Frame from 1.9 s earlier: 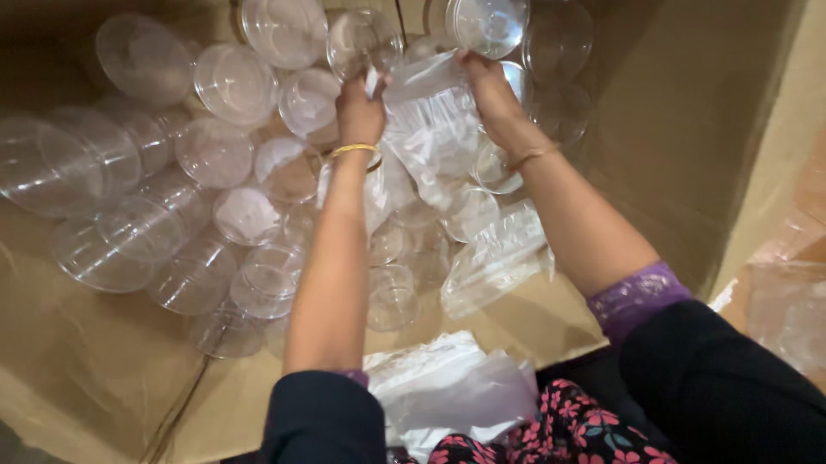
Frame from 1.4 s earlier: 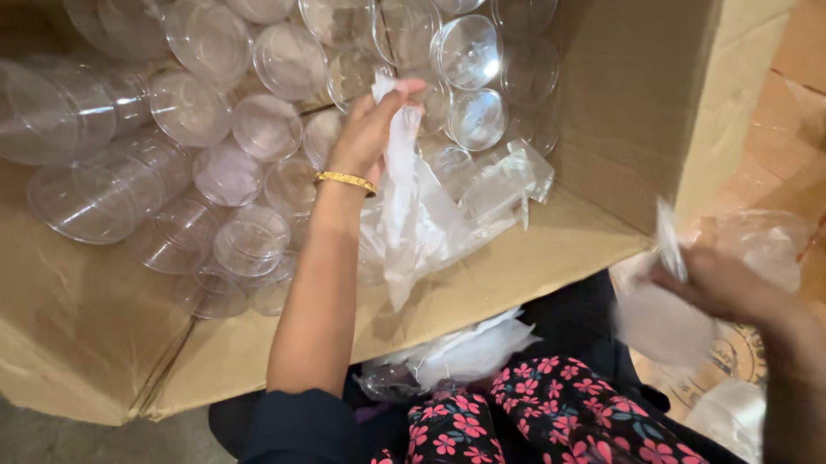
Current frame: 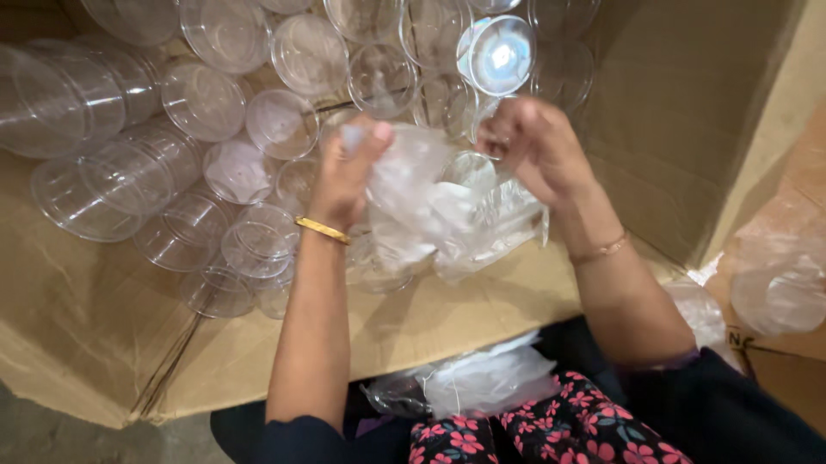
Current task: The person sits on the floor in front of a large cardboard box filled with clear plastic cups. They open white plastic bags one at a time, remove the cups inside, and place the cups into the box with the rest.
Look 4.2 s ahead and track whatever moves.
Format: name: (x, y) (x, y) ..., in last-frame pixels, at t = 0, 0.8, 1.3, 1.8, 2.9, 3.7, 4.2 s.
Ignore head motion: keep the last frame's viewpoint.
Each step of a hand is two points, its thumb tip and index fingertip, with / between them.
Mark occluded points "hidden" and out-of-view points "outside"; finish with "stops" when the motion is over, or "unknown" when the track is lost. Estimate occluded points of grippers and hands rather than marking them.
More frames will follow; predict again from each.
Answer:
thin translucent plastic bag: hidden (411, 165) (386, 123) (385, 43) (411, 159) (719, 423) hidden
small bunch of translucent plastic bags: (413, 193) (406, 184) (369, 171) (272, 117) (383, 215) (452, 280) (475, 305)
clear plastic cup: hidden hidden hidden hidden (410, 126) (711, 422) hidden
left hand: (381, 132)/(378, 141) (384, 119)/(399, 109) (329, 90)/(325, 101) (319, 13)/outside (360, 104)/(365, 94) (435, 164)/(463, 163) (484, 248)/(490, 187)
right hand: (519, 114)/(505, 136) (441, 86)/(433, 87) (483, 21)/(463, 48) outside (445, 98)/(428, 88) (682, 380)/(702, 378) (505, 240)/(487, 188)

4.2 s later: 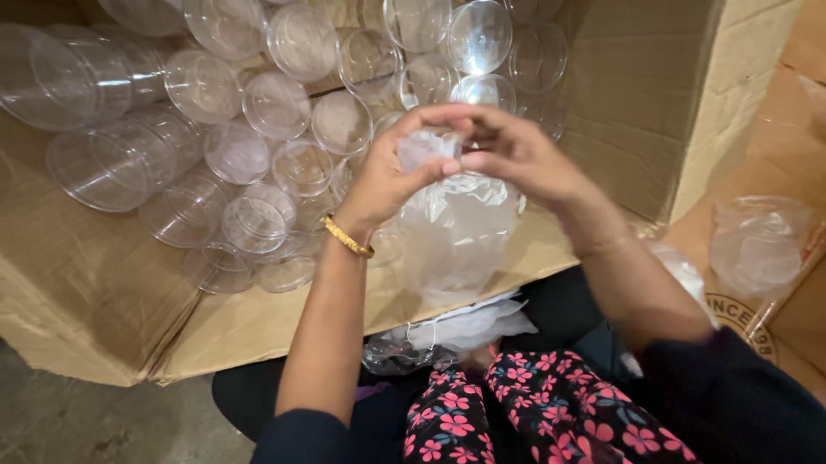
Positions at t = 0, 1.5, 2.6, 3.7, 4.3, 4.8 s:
thin translucent plastic bag: hidden (414, 42) (564, 227) hidden hidden hidden
small bunch of translucent plastic bags: (452, 226) (306, 79) (407, 188) (453, 175) (418, 198) (373, 201)
clear plastic cup: hidden (418, 11) (573, 262) hidden hidden hidden
left hand: (455, 166)/(459, 115) outside (419, 91)/(423, 96) (445, 151)/(442, 108) (419, 131)/(414, 135) (353, 106)/(344, 121)
right hand: (476, 166)/(459, 123) (468, 2)/outside (570, 196)/(557, 206) (477, 158)/(497, 102) (468, 120)/(465, 123) (471, 69)/(461, 75)

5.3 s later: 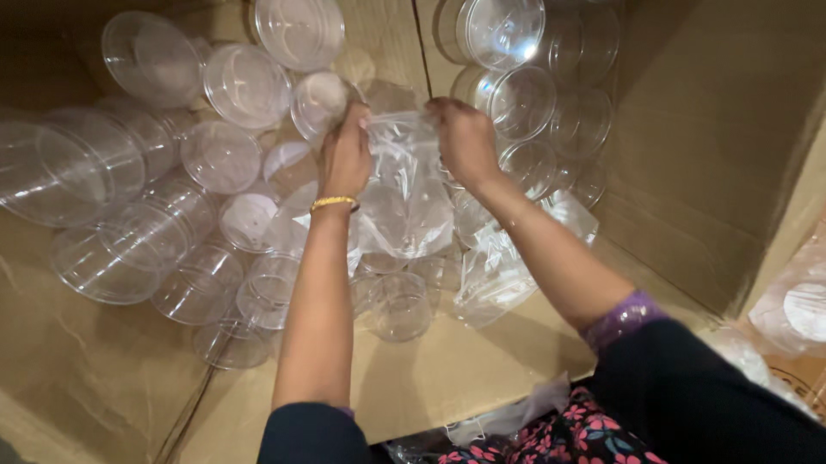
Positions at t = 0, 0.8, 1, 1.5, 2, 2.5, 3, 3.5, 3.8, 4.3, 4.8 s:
thin translucent plastic bag: (407, 183) (431, 239) (473, 392) outside hidden hidden hidden hidden hidden hidden hidden
small bunch of translucent plastic bags: (303, 219) (396, 296) (444, 258) (518, 327) (489, 321) (459, 270) (348, 98) (377, 168) (407, 203) (397, 236) outside
clear plastic cup: hidden (434, 219) (482, 388) outside hidden hidden hidden hidden hidden hidden hidden
clear plastic cup: hidden hidden hidden hidden hidden hidden hidden (354, 111) (393, 143) (399, 234) outside
left hand: (359, 126)/(365, 109) (385, 190)/(383, 199) (460, 237)/(446, 237) (502, 272)/(530, 263) (487, 265)/(510, 251) (375, 240)/(369, 255) (281, 2)/(277, 3) (303, 93)/(306, 90) (342, 129)/(350, 130) (373, 131)/(375, 133) (532, 239)/(532, 225)
right hand: (446, 119)/(432, 106) (463, 190)/(439, 199) (486, 300)/(446, 317) (755, 442)/(762, 435) (537, 283)/(521, 277) (595, 227)/(557, 250) outside (386, 79)/(381, 73) (421, 92)/(425, 105) (464, 177)/(417, 176) (740, 437)/(737, 452)

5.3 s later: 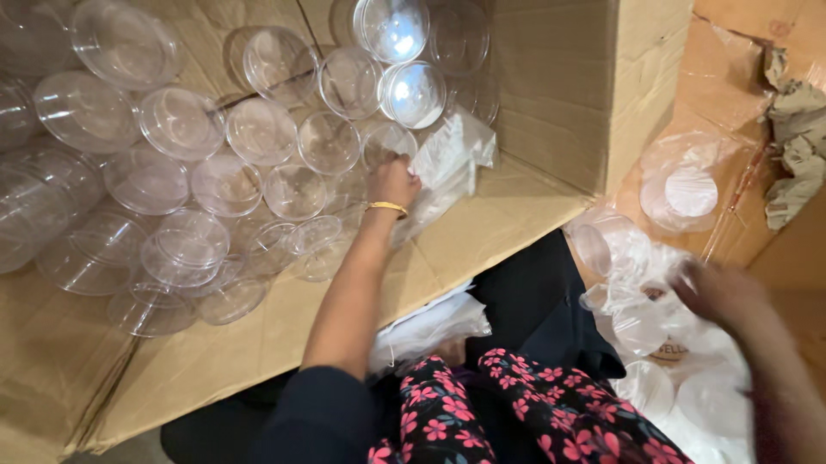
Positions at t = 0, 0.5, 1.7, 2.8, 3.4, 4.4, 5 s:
crumpled translucent plastic bag: (445, 168) (412, 178) (326, 244) (328, 177) (390, 139) hidden hidden
left hand: (416, 178)/(408, 166) (392, 140)/(384, 140) (296, 241)/(238, 153) (258, 155)/(281, 151) (368, 210)/(385, 211) (448, 260)/(460, 223) (332, 211)/(319, 216)
right hand: (671, 281)/(685, 273) (648, 324)/(657, 289) (351, 211)/(352, 211) (364, 118)/(359, 116) (443, 117)/(442, 96) (525, 295)/(521, 294) (584, 283)/(565, 274)

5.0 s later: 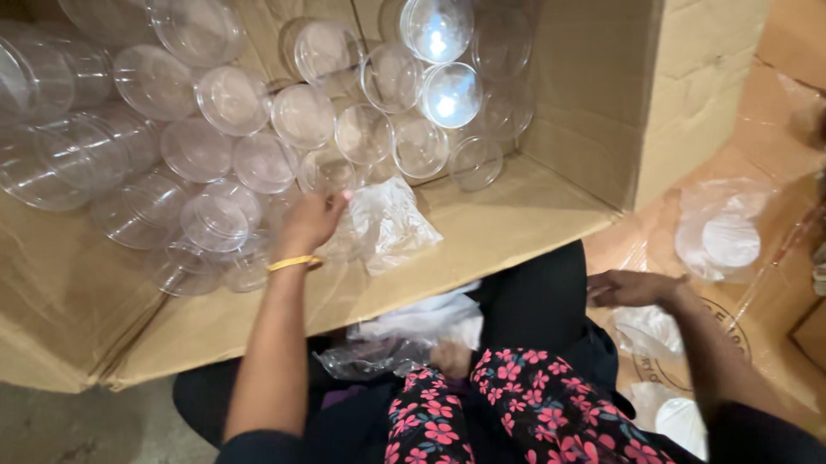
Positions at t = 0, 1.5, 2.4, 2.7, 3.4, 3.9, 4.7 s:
crumpled clear plastic bag: (391, 223) (380, 211) outside outside (381, 38) (413, 103) (625, 242)
clear plastic cup: hidden hidden hidden outside (390, 0) (403, 77) (619, 251)
left hand: (350, 198)/(338, 201) (338, 154)/(352, 163) outside outside outside (357, 52)/(360, 48) (374, 212)/(372, 194)
right hand: (592, 307)/(573, 295) (410, 142)/(411, 162) outside outside outside (429, 40)/(422, 30) (663, 207)/(652, 209)

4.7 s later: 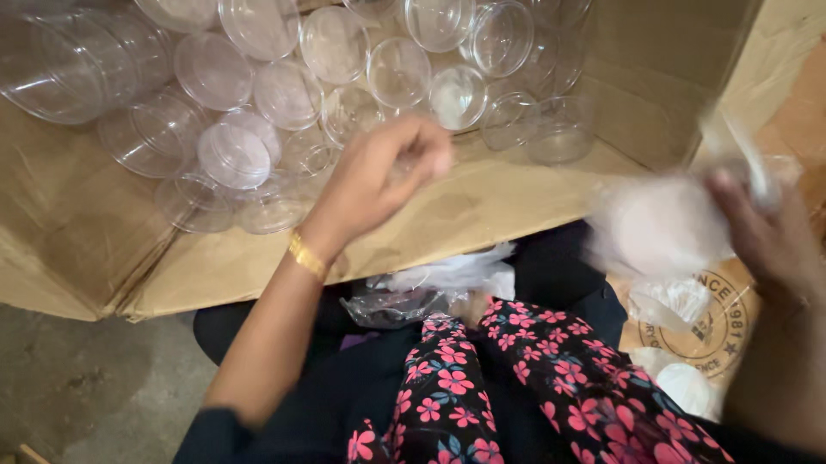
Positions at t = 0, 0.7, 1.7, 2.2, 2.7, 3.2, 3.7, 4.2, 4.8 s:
stack of white plastic bags: (452, 273) (438, 250) (405, 224) (407, 238) (432, 208) (410, 197) (310, 37) (381, 126) (437, 79)
thin white plastic bag: hidden hidden hidden hidden hidden (435, 97) outside (454, 40) (446, 182)
clear plastic cup: hidden hidden hidden hidden hidden hidden outside (453, 17) (461, 162)
left hand: (438, 165)/(435, 145) (442, 257)/(439, 240) (397, 156)/(416, 148) (402, 157)/(404, 152) (396, 116)/(388, 121) (380, 77)/(370, 95) outside outside outside
right hand: (720, 187)/(702, 187) (464, 268)/(446, 217) (406, 333)/(396, 283) (426, 163)/(431, 162) (446, 121)/(440, 114) (537, 36)/(510, 61) outside (501, 0)/outside (480, 80)/(430, 80)

